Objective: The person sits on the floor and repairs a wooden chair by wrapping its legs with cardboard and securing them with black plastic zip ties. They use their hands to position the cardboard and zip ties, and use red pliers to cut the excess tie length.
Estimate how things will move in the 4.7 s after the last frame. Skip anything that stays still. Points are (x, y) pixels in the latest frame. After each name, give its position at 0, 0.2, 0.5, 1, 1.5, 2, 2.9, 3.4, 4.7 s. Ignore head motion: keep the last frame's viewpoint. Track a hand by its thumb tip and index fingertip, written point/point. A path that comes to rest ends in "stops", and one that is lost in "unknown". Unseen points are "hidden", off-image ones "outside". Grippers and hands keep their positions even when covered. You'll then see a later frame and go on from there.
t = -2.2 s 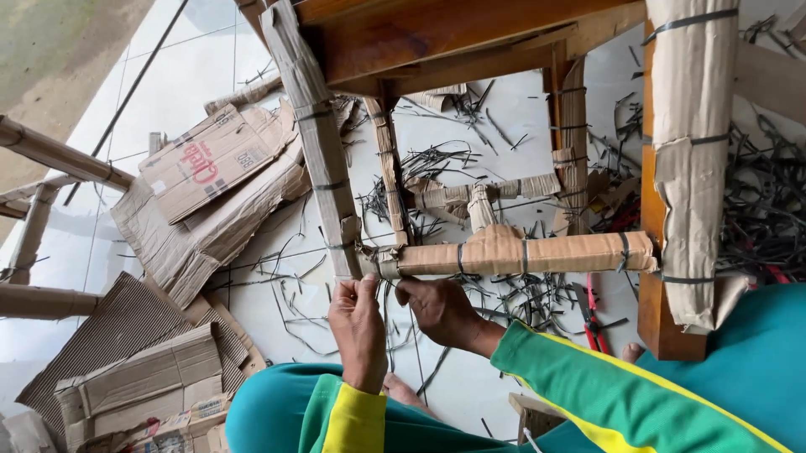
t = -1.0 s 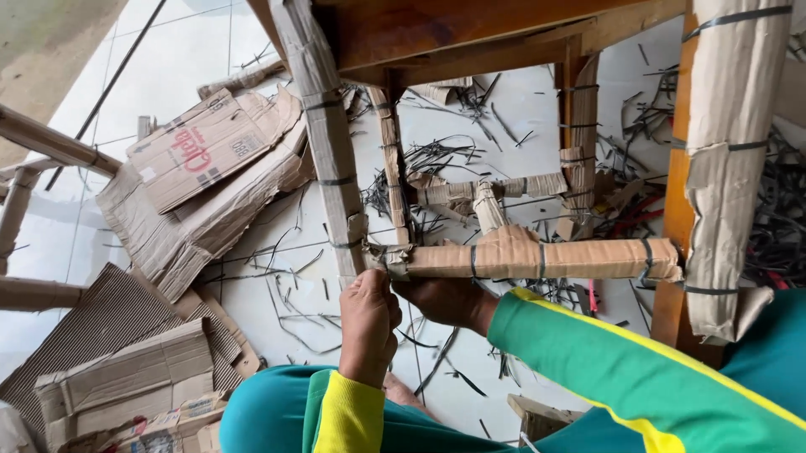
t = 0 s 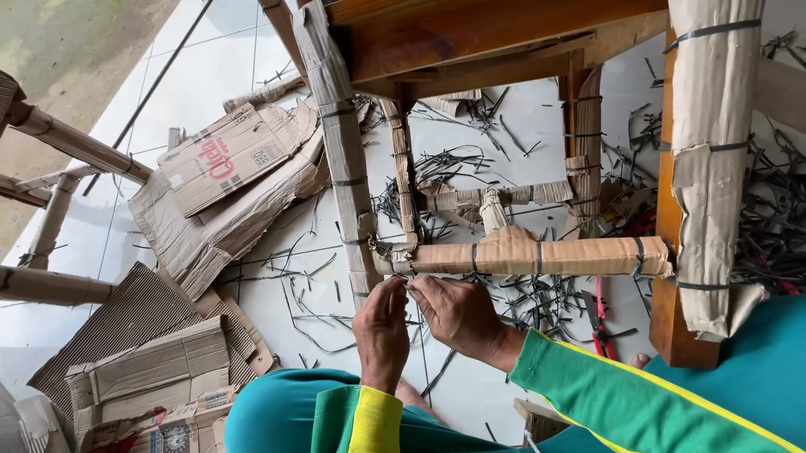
left hand: (402, 290)/(405, 283) (398, 290)/(403, 290) (396, 288)/(401, 287) (401, 284)/(400, 287) (394, 286)/(374, 291) (389, 287)/(368, 284) (391, 285)/(383, 286) (394, 295)/(399, 286) (391, 276)/(399, 281)
right hand: (415, 293)/(412, 287) (418, 295)/(409, 287) (419, 292)/(405, 284) (404, 282)/(404, 289) (404, 284)/(401, 292) (399, 280)/(396, 289) (404, 277)/(406, 287) (399, 267)/(402, 263) (518, 294)/(518, 300)

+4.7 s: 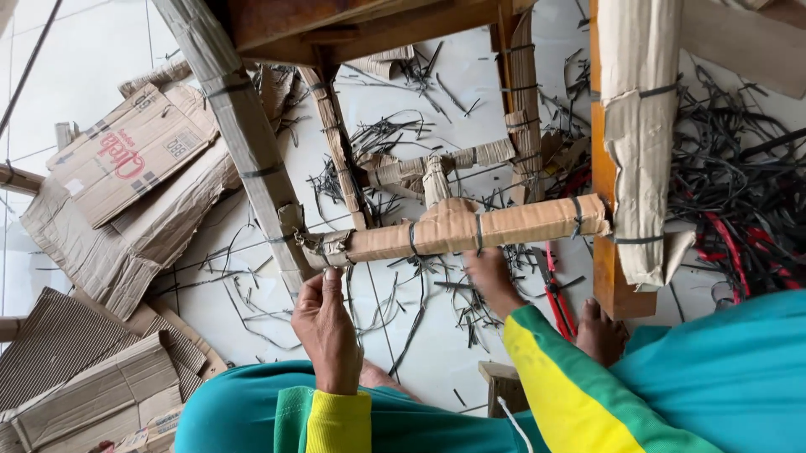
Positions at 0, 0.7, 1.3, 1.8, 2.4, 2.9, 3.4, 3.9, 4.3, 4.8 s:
red-handled cutters: (554, 294) (541, 307) (396, 287) (371, 283) (341, 285) (444, 290) (475, 301) (515, 294) stops
black plastic tie: (338, 268) (335, 268) (337, 281) (335, 280) (332, 272) (326, 254) stops
pale cardboard leg wrap: (640, 126) (640, 126) (640, 126) (640, 126) (640, 126) (640, 126) (640, 126) (640, 126) (640, 126) (654, 98)
left hand: (328, 269)/(339, 274) (330, 276)/(344, 278) (331, 290)/(346, 298) (332, 289)/(346, 296) (354, 292)/(363, 304) (385, 287)/(393, 288) (341, 269)/(337, 259) (565, 299)/(554, 283) (607, 293)/(589, 275) (609, 300)/(607, 271)
right hand: (470, 263)/(470, 269) (539, 308)/(539, 301) (402, 293)/(398, 280) (379, 287)/(375, 274) (360, 292)/(342, 275) (455, 308)/(448, 299) (494, 323)/(492, 320) (704, 233)/(698, 210) (683, 280)/(666, 279) (672, 324)/(649, 260)

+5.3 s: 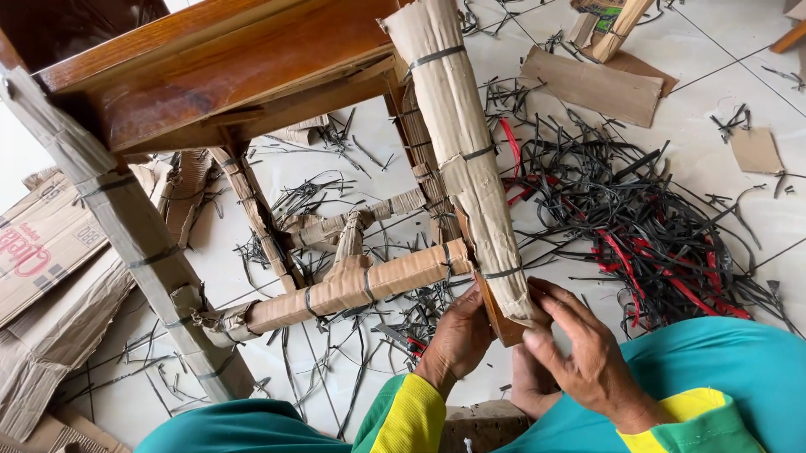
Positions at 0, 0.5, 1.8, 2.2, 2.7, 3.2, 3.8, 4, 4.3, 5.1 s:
pale cardboard leg wrap: (469, 161) (469, 162) (469, 162) (471, 158) (470, 158) (477, 162) (472, 174) (476, 171) (475, 177) (472, 164)
left hand: (485, 284)/(508, 278) (517, 306)/(522, 300) (465, 302)/(490, 294) (508, 298)/(496, 294) (483, 290)/(498, 276) (522, 295)/(493, 307) (511, 308)/(493, 296) (508, 309)/(500, 294) (458, 303)/(468, 317) (435, 313)/(469, 321)
right hand: (533, 332)/(532, 289) (536, 323)/(541, 304) (509, 322)/(510, 293) (491, 327)/(493, 298) (485, 316)/(487, 283) (492, 309)/(497, 287) (491, 346)/(527, 337) (505, 352)/(522, 347) (508, 324)/(506, 326) (574, 308)/(561, 322)

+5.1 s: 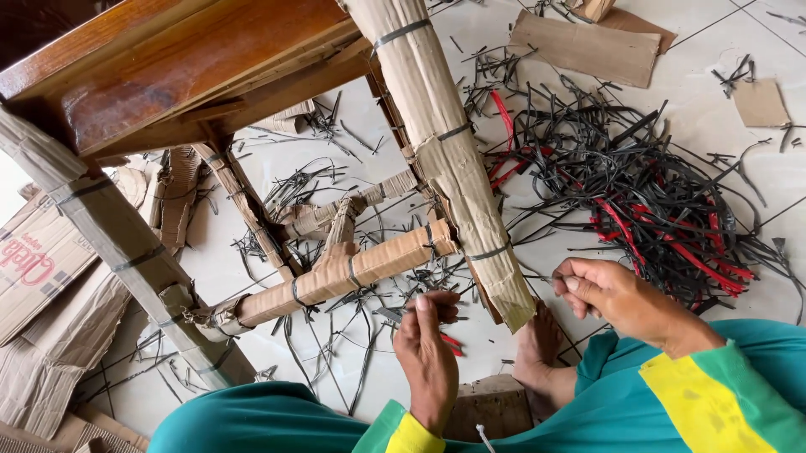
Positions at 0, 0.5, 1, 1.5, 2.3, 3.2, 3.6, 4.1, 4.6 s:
black plastic tie: (485, 287) (490, 318) (486, 338) (511, 326) (496, 304) (499, 306) (497, 307) (501, 303) (483, 303)
left hand: (421, 298)/(457, 302) (484, 318)/(474, 300) (500, 328)/(502, 319) (502, 324)/(504, 323) (468, 310)/(477, 322) (463, 307)/(476, 323) (460, 300)/(476, 324) (417, 299)/(426, 306) (456, 290)/(481, 289)
right hand: (565, 282)/(553, 297) (509, 347)/(494, 351) (506, 340)/(479, 305) (561, 336)/(565, 332) (620, 345)/(637, 347) (571, 300)/(554, 266) (538, 277)/(511, 246) (520, 254)/(483, 255) (519, 251)/(477, 267)

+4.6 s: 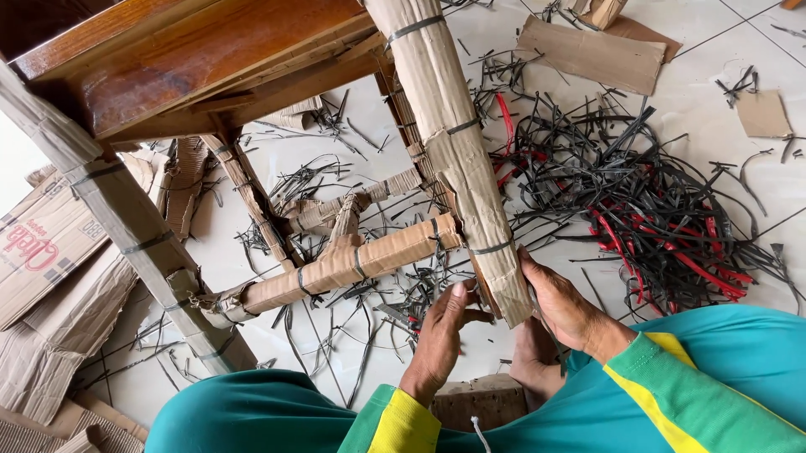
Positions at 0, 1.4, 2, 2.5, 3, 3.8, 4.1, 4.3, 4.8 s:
black plastic tie: (485, 302) (489, 304) (462, 324) (426, 327) (502, 301) (468, 325) (480, 317) (475, 314) (470, 312)
left hand: (459, 287)/(483, 288) (456, 319)/(461, 336) (417, 306)/(425, 301) (455, 324)/(461, 313) (442, 315)/(459, 309) (438, 309)/(441, 323) (431, 302)/(441, 313) (432, 309)/(426, 305) (454, 313)/(461, 325)
right hand: (522, 251)/(480, 267) (527, 276)/(499, 275) (470, 312)/(466, 310) (445, 319)/(429, 308) (434, 322)/(425, 318) (507, 339)/(494, 332) (490, 347)/(469, 316) (484, 349)/(463, 310) (477, 346)/(464, 308)

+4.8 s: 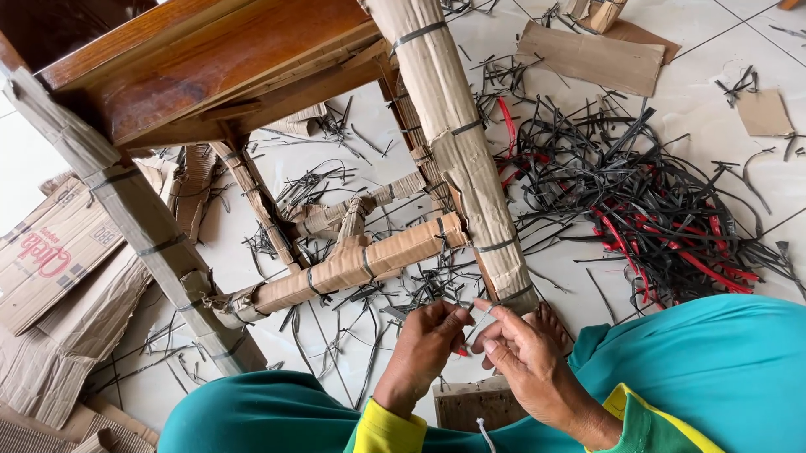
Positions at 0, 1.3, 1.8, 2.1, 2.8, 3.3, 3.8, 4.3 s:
black plastic tie: (480, 308) (451, 293) (448, 300) (453, 305) (461, 314) (472, 302) (469, 302) (482, 303)
left hand: (464, 310)/(471, 321) (447, 297)/(454, 309) (442, 303)/(441, 307) (449, 310)/(460, 316) (436, 303)/(434, 301) (440, 309)/(450, 295) (443, 300)/(444, 308) (437, 297)/(435, 300)
right hand: (488, 341)/(474, 304) (462, 282)/(458, 282) (476, 305)/(468, 311) (477, 303)/(467, 307) (479, 324)/(471, 304) (459, 313)/(448, 304) (458, 325)/(454, 281) (445, 373)/(454, 386)

